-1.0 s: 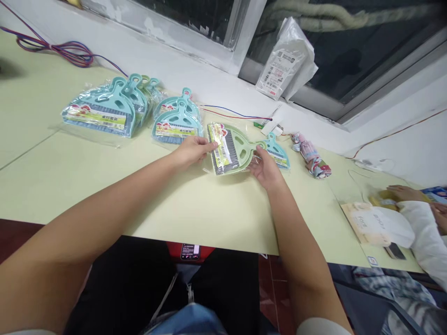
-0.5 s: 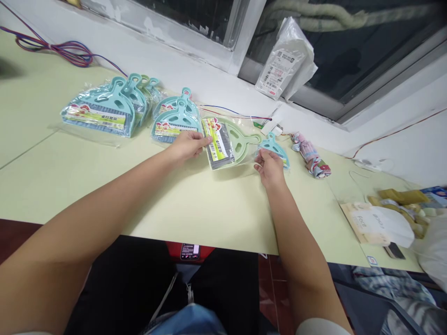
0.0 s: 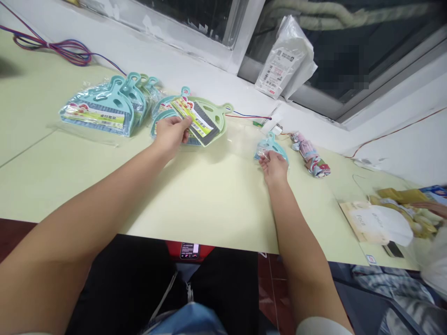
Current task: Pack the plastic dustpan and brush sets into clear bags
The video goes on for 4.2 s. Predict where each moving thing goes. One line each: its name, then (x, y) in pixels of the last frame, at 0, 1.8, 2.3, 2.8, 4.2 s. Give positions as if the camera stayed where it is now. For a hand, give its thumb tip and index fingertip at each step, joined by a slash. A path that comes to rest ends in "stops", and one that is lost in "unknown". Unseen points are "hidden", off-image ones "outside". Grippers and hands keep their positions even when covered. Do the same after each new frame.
green dustpan and brush set: (205, 121) (225, 174) (226, 174) (224, 174) (231, 171)
clear plastic bag: (247, 144) (236, 137) stops
yellow-green printed label card: (192, 117) (212, 167) (213, 167) (211, 167) (186, 173)
left hand: (191, 117)/(185, 126) (212, 168)/(202, 170) (213, 167)/(203, 170) (214, 161)/(200, 168) (203, 149)/(200, 154)

